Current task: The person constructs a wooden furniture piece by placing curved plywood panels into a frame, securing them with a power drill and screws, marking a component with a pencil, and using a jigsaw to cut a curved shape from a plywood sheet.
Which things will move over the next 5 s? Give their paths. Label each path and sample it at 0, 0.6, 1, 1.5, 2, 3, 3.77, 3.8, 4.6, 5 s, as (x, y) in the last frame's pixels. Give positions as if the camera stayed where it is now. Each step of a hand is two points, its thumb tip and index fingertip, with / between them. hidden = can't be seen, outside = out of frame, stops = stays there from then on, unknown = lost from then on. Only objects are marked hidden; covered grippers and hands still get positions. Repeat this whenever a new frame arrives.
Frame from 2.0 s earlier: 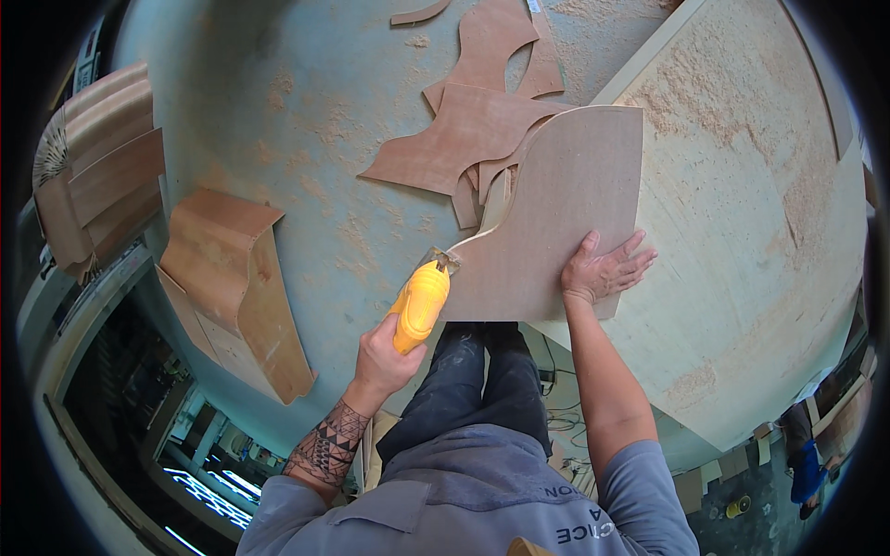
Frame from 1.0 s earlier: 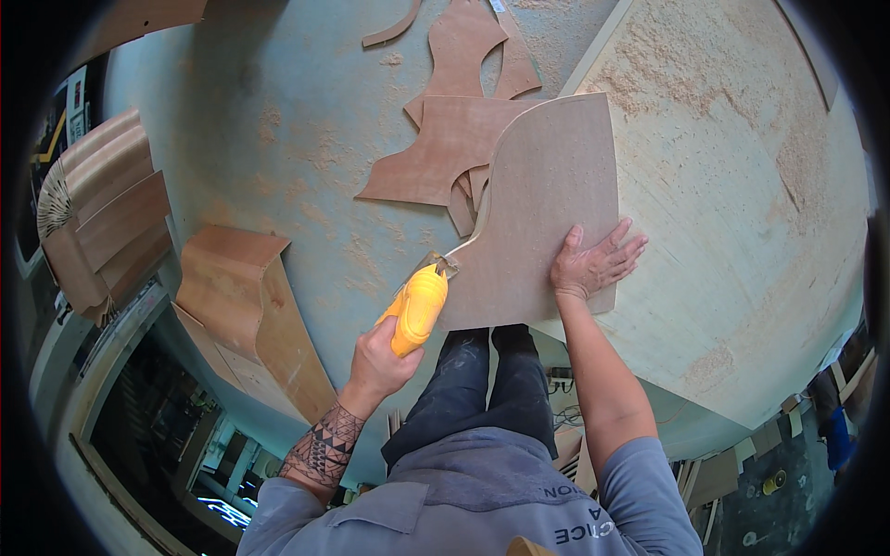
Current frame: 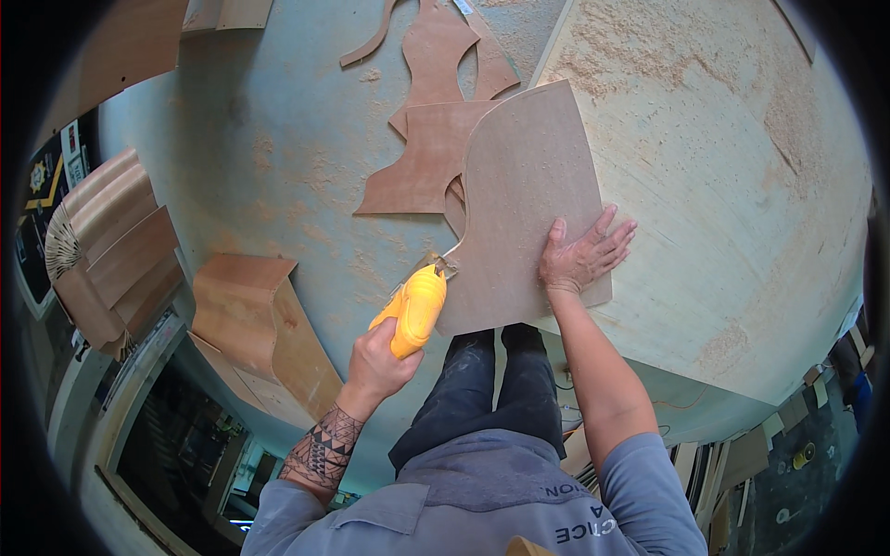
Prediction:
yellow jigsaw: (419, 306) (421, 302) (424, 299) (428, 297) (434, 295) (449, 288) (455, 279) (454, 277) (462, 284) (465, 279)
left hand: (418, 345)/(405, 331) (419, 343)/(406, 327) (421, 340)/(410, 324) (424, 338)/(412, 322) (432, 336)/(418, 317) (452, 328)/(437, 313) (463, 314)/(448, 301) (462, 313)/(448, 300) (473, 326)/(459, 311) (480, 321)/(463, 304)

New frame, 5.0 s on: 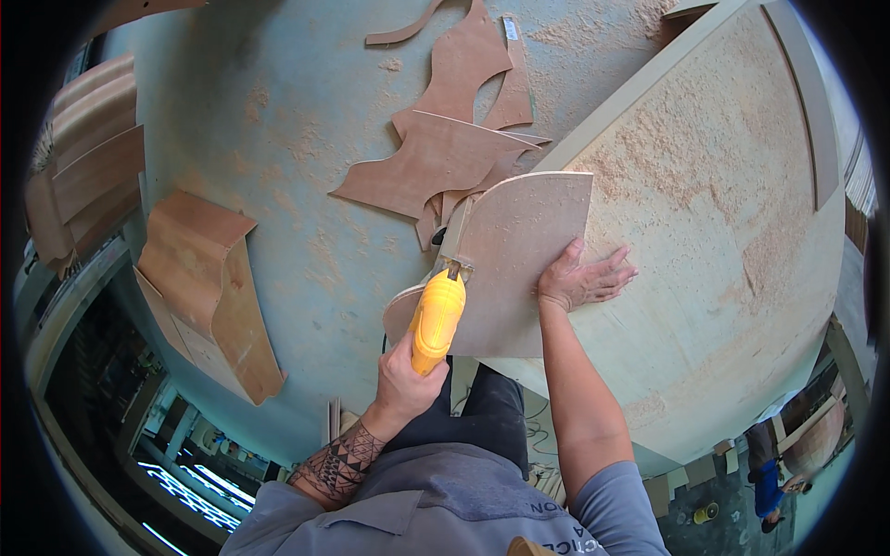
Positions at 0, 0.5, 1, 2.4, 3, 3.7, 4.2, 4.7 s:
yellow jigsaw: (438, 316) (445, 311) (448, 309) (456, 298) (459, 294) (456, 283) (457, 276) (457, 269)
left hand: (443, 355)/(431, 337) (452, 353)/(438, 335) (454, 349)/(443, 332) (470, 344)/(453, 324) (469, 338)/(454, 319) (463, 329)/(453, 309) (464, 323)/(450, 304) (458, 316)/(449, 296)

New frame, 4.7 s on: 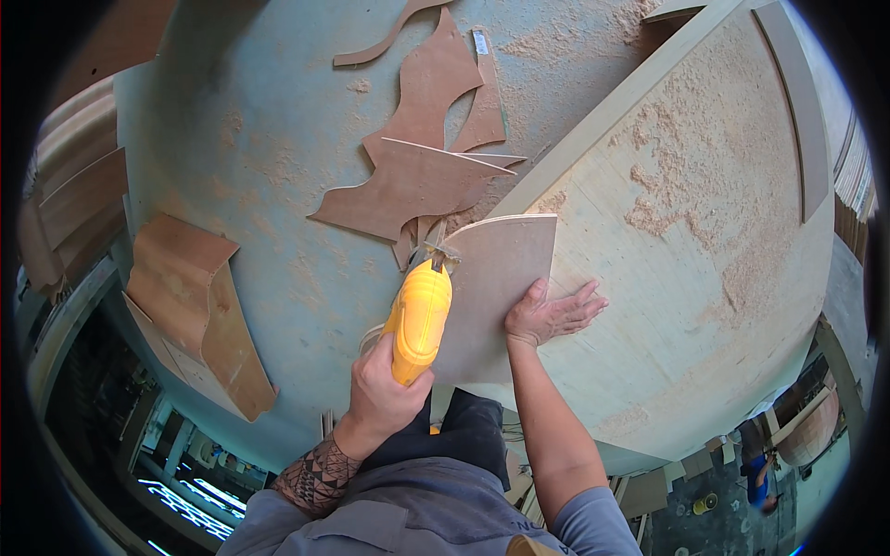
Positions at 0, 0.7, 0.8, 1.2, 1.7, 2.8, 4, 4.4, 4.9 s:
yellow jigsaw: (420, 316) (420, 305) (419, 304) (421, 302) (422, 296) (428, 286) (445, 270) (408, 290) (390, 302)
curved pale plywood panel: (480, 297) (474, 296) (473, 295) (472, 295) hidden hidden (466, 302) (447, 316) (443, 320)
left hand: (424, 360)/(414, 343) (417, 351)/(409, 333) (418, 352)/(408, 334) (418, 351)/(407, 334) (415, 347)/(407, 328) (420, 338)/(412, 315) (435, 309)/(424, 287) (405, 332)/(391, 304) (384, 338)/(378, 320)

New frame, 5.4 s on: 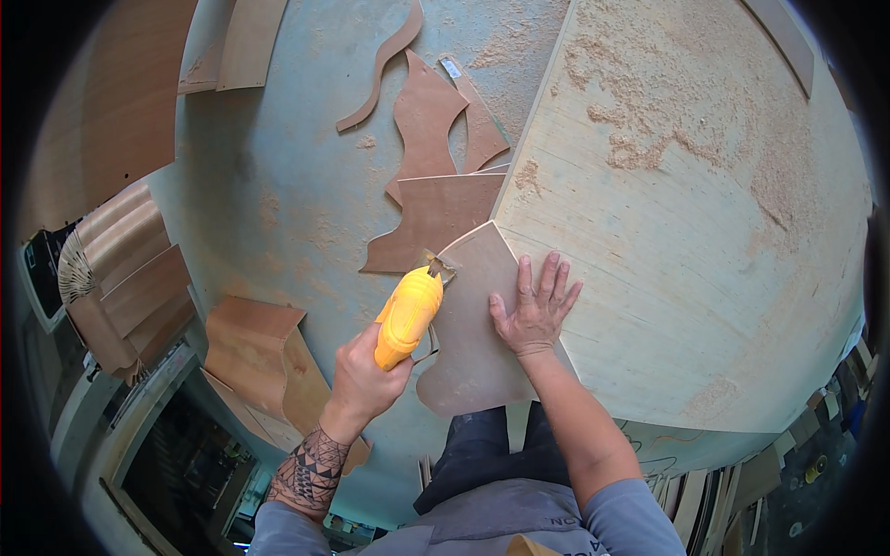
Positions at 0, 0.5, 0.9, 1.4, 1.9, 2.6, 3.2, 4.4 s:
yellow jigsaw: (409, 313) (411, 309) (412, 306) (412, 301) (413, 297) (422, 291) (428, 285) (443, 276)
left hand: (408, 354)/(398, 332) (407, 347)/(397, 332) (406, 345)/(399, 331) (406, 342)/(398, 322) (405, 337)/(398, 318) (410, 332)/(403, 311) (416, 329)/(410, 306) (427, 316)/(422, 300)

